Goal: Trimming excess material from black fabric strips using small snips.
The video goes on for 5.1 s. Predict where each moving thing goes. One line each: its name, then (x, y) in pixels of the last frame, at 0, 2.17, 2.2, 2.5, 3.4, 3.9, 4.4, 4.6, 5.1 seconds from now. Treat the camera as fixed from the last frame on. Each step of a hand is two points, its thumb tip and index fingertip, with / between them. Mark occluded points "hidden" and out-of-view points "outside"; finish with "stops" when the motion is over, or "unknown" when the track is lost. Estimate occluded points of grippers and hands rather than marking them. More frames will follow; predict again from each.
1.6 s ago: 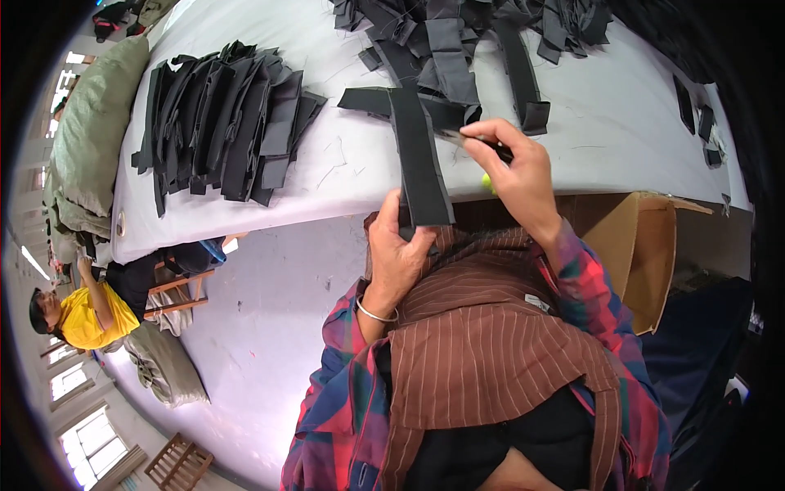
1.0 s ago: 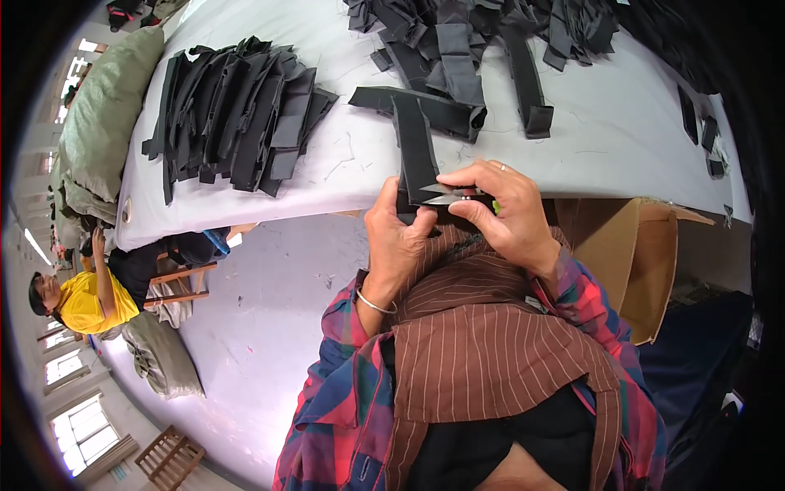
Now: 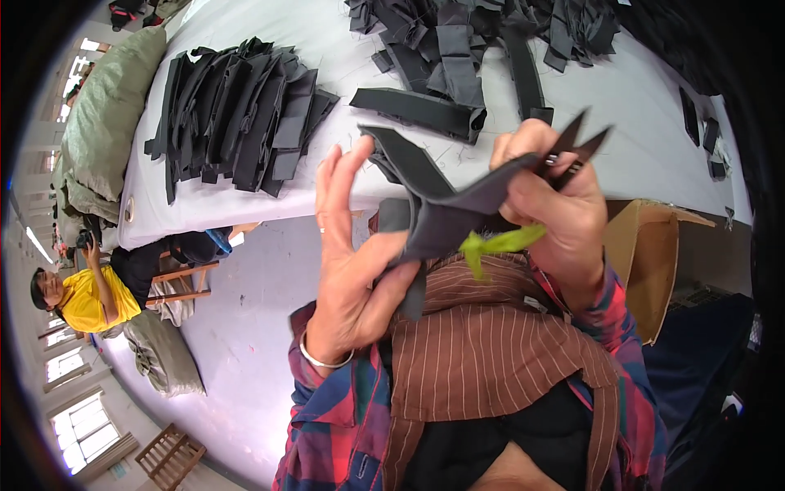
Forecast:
black fabric strip: (435, 211) (411, 183) (411, 184) (417, 181) (421, 173) (424, 176) (422, 179) (415, 181) (408, 185)
small black snips with green ribbon: (564, 160) (455, 172) (456, 172) (464, 163) (462, 189) (465, 190) (470, 189) (464, 194) (451, 203)
left hand: (408, 241)/(413, 208) (429, 203)/(419, 195) (431, 205)/(420, 197) (435, 206)/(419, 207) (426, 203)/(411, 210) (429, 213)/(415, 218) (425, 222)/(415, 223) (425, 230)/(413, 225) (418, 232)/(410, 228)
right hand: (505, 177)/(503, 165) (438, 183)/(436, 182) (437, 185)/(435, 186) (440, 179)/(441, 183) (459, 194)/(458, 180) (460, 194)/(457, 181) (469, 195)/(471, 183) (462, 201)/(466, 190) (452, 207)/(452, 197)

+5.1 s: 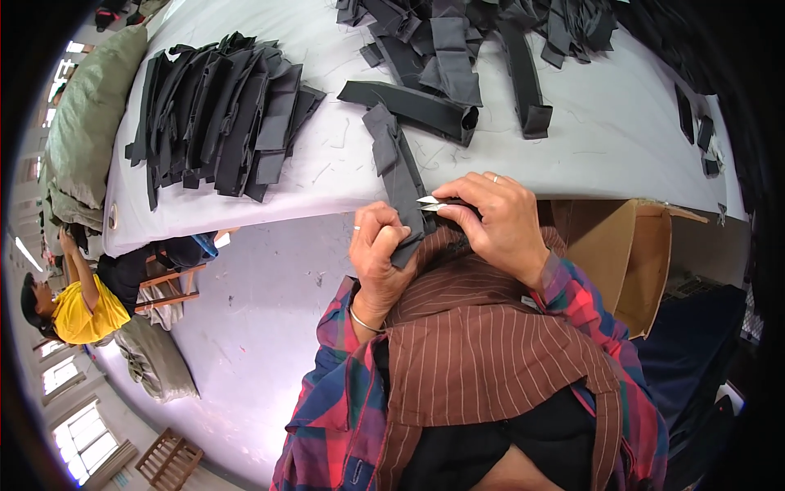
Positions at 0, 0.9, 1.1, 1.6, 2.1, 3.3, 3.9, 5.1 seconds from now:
black fabric strip: (400, 184) (387, 183) (370, 200) (389, 166) (417, 159) (417, 161) (441, 178) (426, 234)
small black snips with green ribbon: (446, 204) (435, 175) (431, 166) (406, 230) (449, 202) (464, 215) (483, 224) (454, 161)
left hand: (411, 233)/(402, 231) (401, 236)/(390, 236) (353, 242)/(325, 256) (391, 220)/(366, 178) (415, 196)/(413, 179) (429, 195)/(420, 175) (434, 196)/(416, 147) (401, 172)/(433, 170)
right hand: (447, 209)/(447, 198) (402, 214)/(402, 205) (424, 174)/(422, 156) (412, 245)/(392, 215) (431, 210)/(433, 204) (463, 221)/(471, 210) (471, 218)/(467, 201) (465, 169)/(462, 154)

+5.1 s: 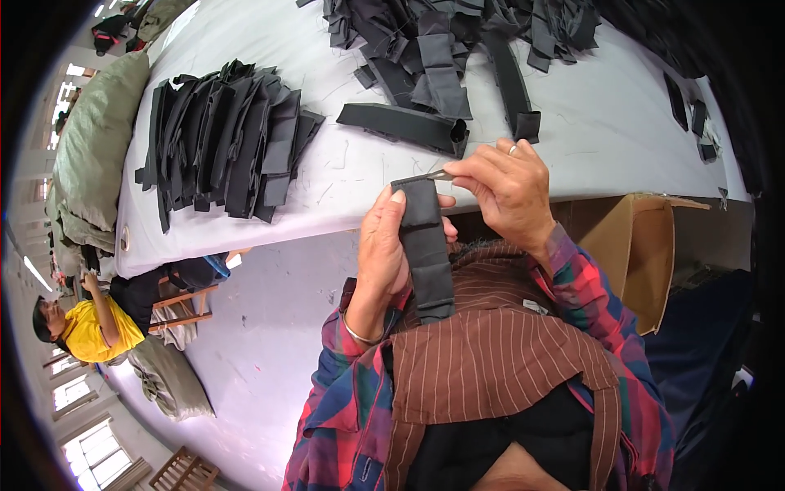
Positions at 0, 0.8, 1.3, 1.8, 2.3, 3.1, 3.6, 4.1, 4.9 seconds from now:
black fabric strip: (426, 245) (428, 244) (424, 246) (425, 231) (411, 231) (396, 198) (389, 209) (389, 216) (399, 221)
small black snips with green ribbon: (446, 174) (446, 178) (433, 196) (448, 137) (452, 176) (454, 218) (457, 234) (460, 222) (450, 212)
left hand: (398, 188)/(428, 185) (400, 189)/(431, 184) (376, 185)/(409, 165) (387, 188)/(426, 181) (401, 220)/(406, 185) (400, 227)/(375, 186) (365, 206)/(366, 192) (366, 204)/(383, 200) (383, 199)/(389, 191)
right hand: (458, 181)/(454, 167) (452, 180)/(450, 170) (426, 212)/(419, 187) (427, 147)/(427, 149) (436, 185)/(426, 203) (443, 229)/(434, 219) (454, 226)/(443, 214) (457, 229)/(446, 208) (452, 220)/(451, 206)

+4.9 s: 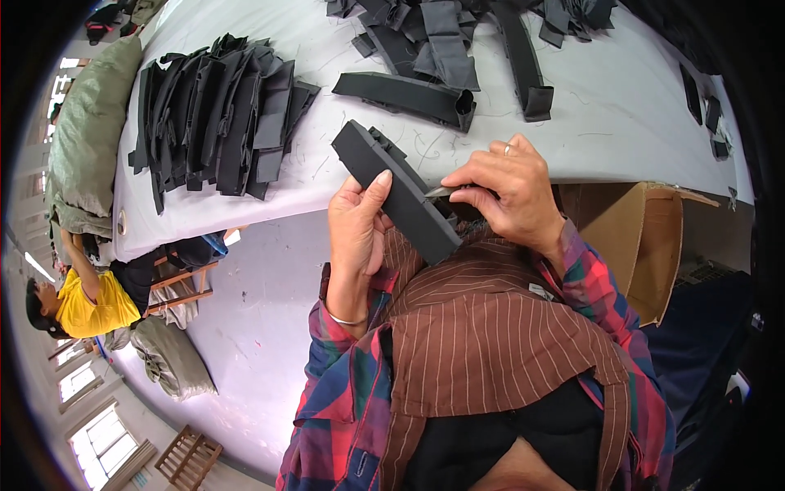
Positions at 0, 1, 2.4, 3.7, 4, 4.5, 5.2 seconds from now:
black fabric strip: (399, 196) (400, 194) (392, 198) (378, 194) stops
small black snips with green ribbon: (454, 189) (459, 196) (440, 210) (463, 197) (455, 195) (437, 183) (419, 185)
left hand: (382, 173)/(389, 165) (390, 175)/(382, 167) (381, 173)/(385, 180) (398, 210)/(377, 179) (402, 214)/(371, 177) (419, 222)/(386, 186) (417, 218)/(385, 185)
right hand: (456, 198)/(455, 182) (463, 206)/(460, 189) (449, 219)/(455, 207) (468, 204)/(471, 190) (461, 201)/(464, 187) (442, 193)/(449, 185) (436, 187)/(446, 184)

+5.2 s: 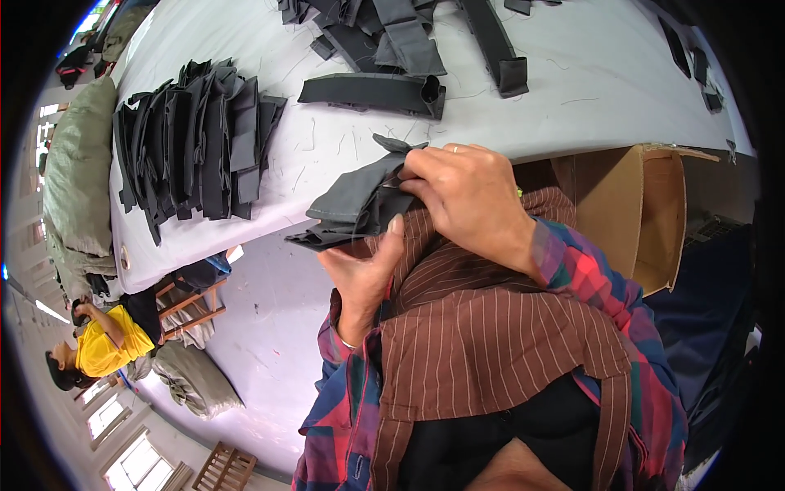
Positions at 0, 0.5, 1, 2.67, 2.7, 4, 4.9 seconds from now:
black fabric strip: (358, 199) (389, 195) (415, 221) (403, 212) (403, 213) (419, 213) (418, 212)
small black snips with green ribbon: (395, 185) (450, 163) (422, 157) (436, 200) (436, 202) (423, 192) (422, 196)
left hand: (398, 219)/(361, 190) (385, 197)/(362, 173) (410, 210)/(373, 157) (394, 198)/(407, 190) (394, 194)/(404, 186) (415, 216)/(398, 163) (416, 221)/(401, 167)
right hand: (413, 184)/(423, 180) (452, 175)/(443, 154) (424, 162)/(421, 150) (454, 199)/(447, 187) (453, 201)/(446, 190) (430, 195)/(433, 185) (437, 196)/(433, 186)

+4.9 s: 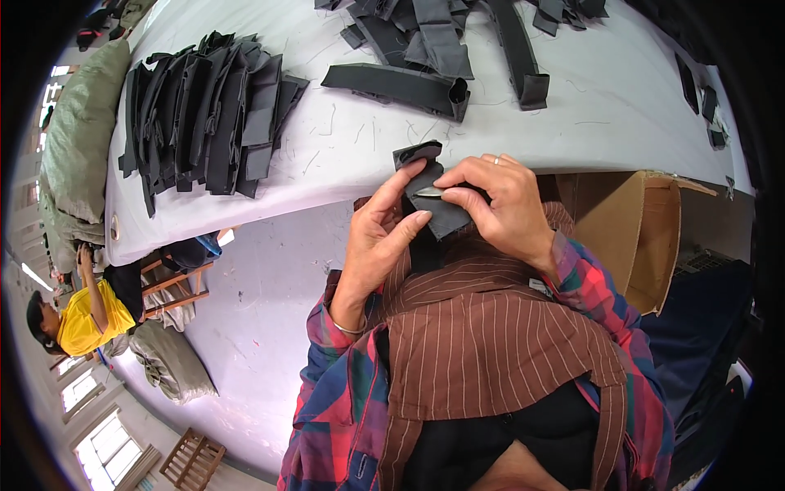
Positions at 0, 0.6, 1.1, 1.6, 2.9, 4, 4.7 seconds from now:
black fabric strip: (432, 209) (413, 207) (418, 209) (427, 215) (437, 208) (443, 200) (438, 216)
small black snips with green ribbon: (438, 193) (463, 187) (455, 189) (458, 191) (457, 179) (461, 152) (459, 177)
left hand: (429, 217)/(419, 162) (412, 204)/(389, 196) (415, 208)/(403, 170) (411, 209)/(408, 173) (449, 221)/(425, 172) (419, 188)/(421, 215) (427, 185)/(419, 205)
right hand: (453, 194)/(450, 184) (465, 193)/(465, 180) (463, 198)/(460, 181) (462, 200)/(459, 182) (454, 187)/(451, 157) (442, 159)/(449, 156) (453, 193)/(454, 170)

